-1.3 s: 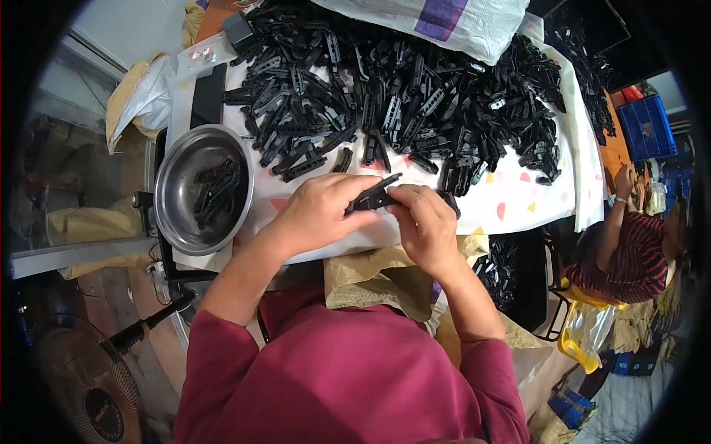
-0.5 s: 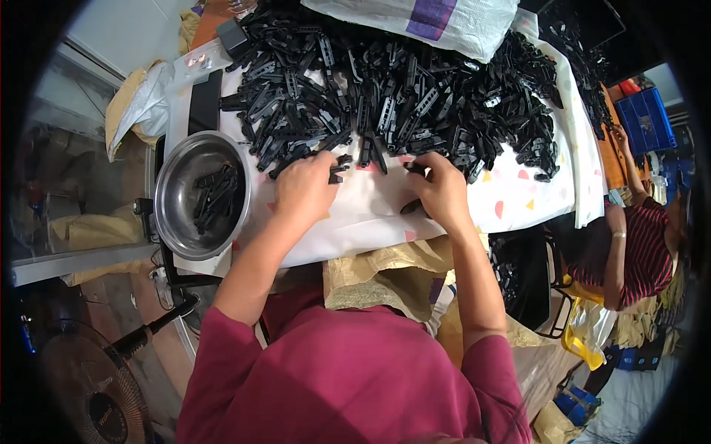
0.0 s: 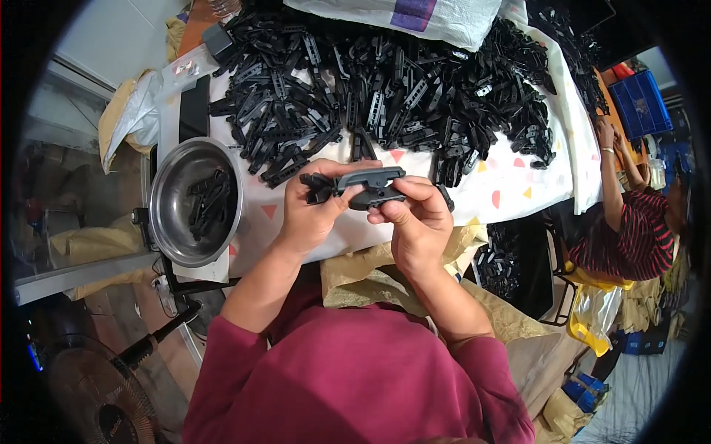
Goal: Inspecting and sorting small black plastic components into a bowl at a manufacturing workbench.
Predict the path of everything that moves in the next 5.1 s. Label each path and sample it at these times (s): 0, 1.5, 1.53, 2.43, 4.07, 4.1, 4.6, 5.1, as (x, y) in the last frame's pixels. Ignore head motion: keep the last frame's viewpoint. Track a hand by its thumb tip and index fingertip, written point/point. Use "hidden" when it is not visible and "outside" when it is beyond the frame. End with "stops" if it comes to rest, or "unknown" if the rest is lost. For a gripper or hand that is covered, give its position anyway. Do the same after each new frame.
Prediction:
long black plastic lever: (317, 188) hidden hidden (359, 176) (202, 184) (202, 184) hidden hidden
short black plastic clip: hidden (407, 201) (408, 201) (385, 205) hidden hidden hidden hidden
long black plastic lever: hidden (371, 161) (373, 162) (400, 180) hidden hidden hidden hidden
short black plastic clip: hidden hidden hidden hidden (428, 196) (427, 197) (415, 185) (382, 203)
long black plastic lever: hidden hidden hidden hidden (345, 152) (345, 152) (348, 140) (397, 181)
left hand: (360, 186)/(358, 172) (362, 149)/(370, 143) (364, 150)/(371, 146) (388, 186)/(396, 163) (215, 191)/(201, 165) (208, 193)/(190, 170) (350, 162)/(349, 156) (389, 190)/(394, 176)
right hand: (389, 204)/(400, 181) (425, 204)/(416, 192) (423, 203)/(415, 191) (404, 209)/(402, 194) (440, 195)/(448, 179) (436, 197)/(445, 182) (421, 188)/(419, 173) (398, 209)/(404, 199)

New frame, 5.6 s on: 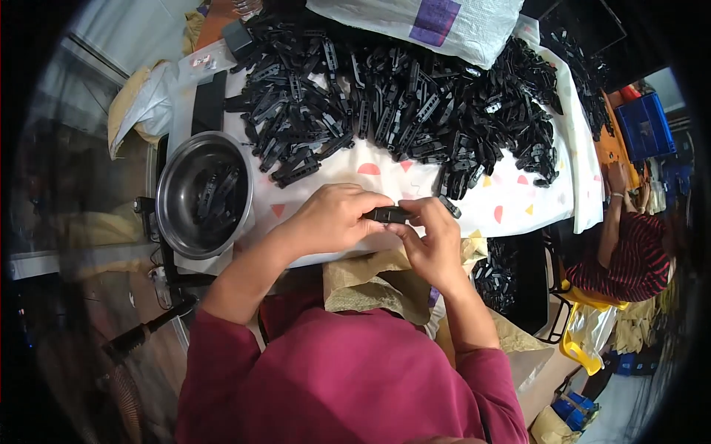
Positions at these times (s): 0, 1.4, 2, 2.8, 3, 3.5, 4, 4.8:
long black plastic lever: (387, 212) (369, 224) hidden hidden hidden hidden hidden hidden
short black plastic clip: (449, 206) (397, 217) hidden hidden hidden hidden hidden hidden
short black plastic clip: hidden hidden (433, 177) (385, 204) (373, 212) (377, 218) hidden hidden
long black plastic lever: (298, 174) (298, 174) (323, 182) (362, 195) (381, 192) (373, 212) hidden hidden
left hand: (378, 227)/(387, 200) (384, 233)/(384, 200) (288, 172)/(288, 166) (361, 181)/(361, 170) (377, 196)/(379, 176) (365, 233)/(374, 201) (269, 174)/(264, 162) (313, 173)/(306, 167)
right hand: (395, 231)/(402, 204) (383, 236)/(399, 198) (445, 184)/(442, 168) (400, 209)/(396, 194) (392, 216)/(393, 204) (380, 234)/(388, 200) (460, 173)/(459, 165) (437, 190)/(435, 182)

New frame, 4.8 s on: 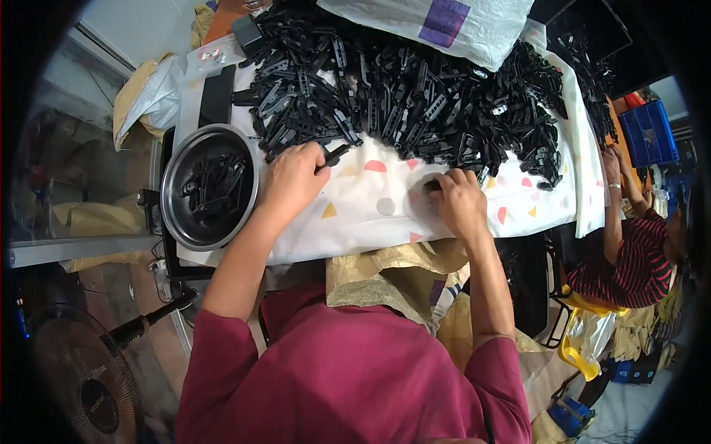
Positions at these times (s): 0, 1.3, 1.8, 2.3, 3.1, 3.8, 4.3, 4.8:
long black plastic lever: (334, 154) (328, 149) (328, 137) (343, 192) (281, 153) (354, 129) (355, 150) (366, 158)
short black plastic clip: hidden (416, 154) (412, 175) (389, 194) hidden hidden hidden hidden
long black plastic lever: hidden hidden (353, 138) (390, 179) (320, 162) (374, 127) hidden hidden
short black plastic clip: hidden hidden hidden hidden (428, 162) (417, 171) (404, 172) (399, 163)
left hand: (319, 169)/(312, 162) (321, 155)/(322, 140) (351, 145)/(349, 127) (386, 200)/(377, 176) (317, 147)/(317, 138) (378, 142)/(370, 117) (387, 142)/(382, 148) (380, 160)/(384, 148)
right hand: (443, 190)/(441, 182) (432, 159)/(431, 147) (422, 169)/(428, 154) (397, 208)/(411, 194) (432, 176)/(438, 159) (438, 170)/(435, 165) (412, 196)/(421, 186) (409, 184)/(416, 169)

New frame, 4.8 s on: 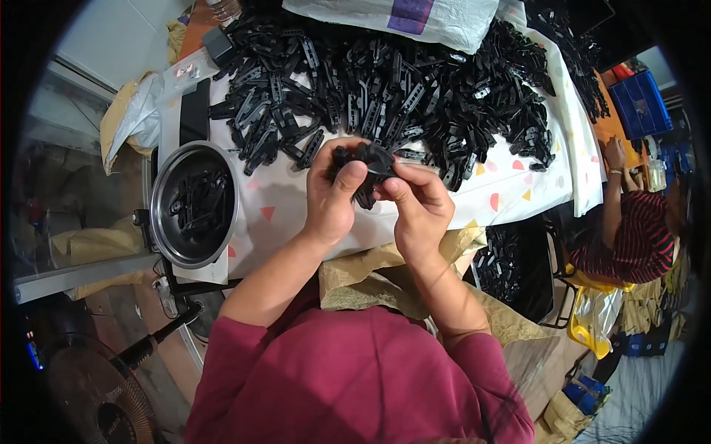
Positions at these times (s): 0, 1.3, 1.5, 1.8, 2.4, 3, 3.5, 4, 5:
short black plastic clip: hidden (404, 151) (398, 160) (357, 198) (363, 203) hidden hidden hidden hidden
long black plastic lever: hidden (316, 138) (314, 139) (370, 173) (361, 199) (323, 156) (335, 165) (341, 211) hidden
short black plastic clip: hidden hidden hidden hidden hidden (406, 152) (365, 204) (365, 211) hidden
long black plastic lever: hidden hidden hidden hidden hidden hidden (375, 178) (363, 203) hidden
left hand: (357, 162)/(361, 149) (323, 168)/(318, 160) (318, 157)/(310, 145) (363, 180)/(371, 170) (355, 219)/(359, 192) (317, 161)/(318, 151) (366, 191)/(370, 178) (353, 225)/(351, 196) (334, 174)/(329, 166)
right hand: (392, 182)/(397, 166) (408, 159)/(414, 146) (402, 171)/(400, 155) (385, 196)/(379, 182) (373, 208)/(376, 185) (415, 164)/(401, 136) (387, 204)/(383, 189) (372, 215)/(378, 190) (410, 178)/(409, 164)

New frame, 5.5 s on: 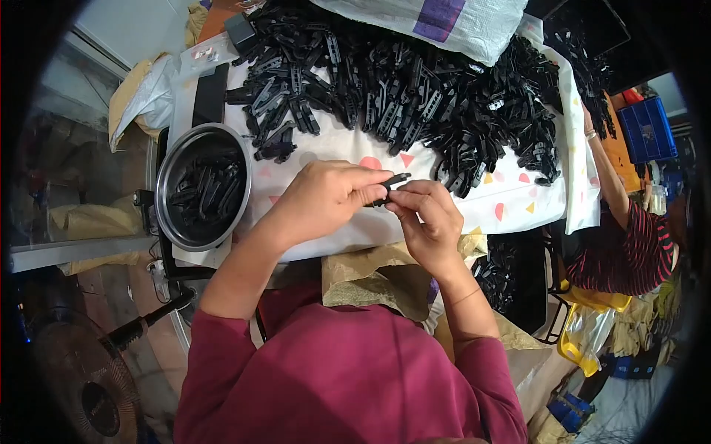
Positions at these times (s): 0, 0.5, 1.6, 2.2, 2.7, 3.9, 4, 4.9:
long black plastic lever: (389, 183) (357, 171) (356, 145) (359, 173) (345, 160) (387, 138) (388, 139) hidden
short black plastic clip: hidden hidden (389, 162) (386, 182) hidden hidden hidden hidden
long black plastic lever: hidden hidden (363, 177) (393, 167) hidden hidden hidden hidden
short black plastic clip: hidden hidden hidden hidden hidden (417, 185) (416, 185) (408, 197)
long black plastic lever: hidden hidden hidden hidden hidden (420, 160) (420, 162) (406, 192)
left hand: (374, 200)/(384, 173) (353, 185)/(361, 159) (383, 153)/(376, 152) (387, 202)/(380, 165) (367, 183)/(366, 148) (408, 168)/(413, 160) (409, 170)/(413, 162) (386, 206)/(394, 178)
right hand: (391, 205)/(397, 196) (406, 171)/(416, 144) (401, 160)/(395, 152) (401, 188)/(403, 179) (412, 168)/(415, 145) (426, 186)/(436, 171) (426, 187)/(437, 174) (411, 212)/(424, 176)

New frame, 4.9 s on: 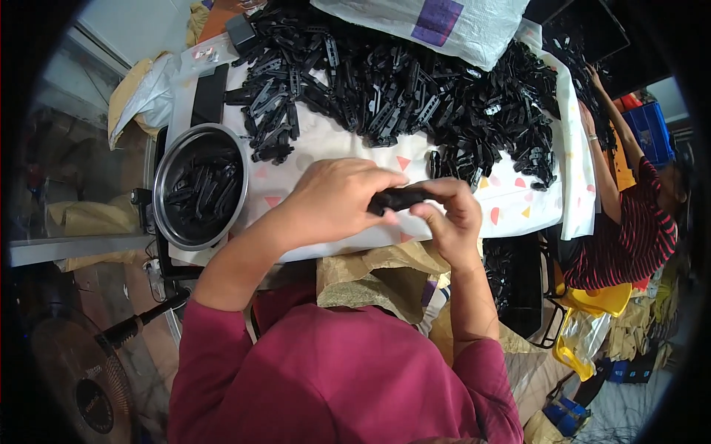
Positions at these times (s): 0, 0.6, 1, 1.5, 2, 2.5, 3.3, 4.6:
short black plastic clip: hidden (429, 161) (421, 164) (420, 170) (401, 195) hidden hidden hidden
long black plastic lever: hidden hidden hidden (385, 151) (406, 183) (371, 166) (371, 117) (371, 142)
long black plastic lever: hidden hidden hidden hidden hidden hidden (394, 133) (404, 156)
left hand: (380, 208)/(389, 180) (321, 162)/(316, 146) (385, 131)/(376, 125) (387, 147)/(390, 137) (408, 222)/(408, 173) (370, 177)/(379, 147) (386, 133)/(380, 134) (393, 157)/(400, 152)
right hand: (406, 215)/(418, 179) (428, 172)/(436, 161) (429, 174)/(434, 160) (429, 180)/(427, 168) (410, 199)/(424, 181) (417, 193)/(432, 171) (420, 169)/(416, 151) (416, 181)/(431, 171)

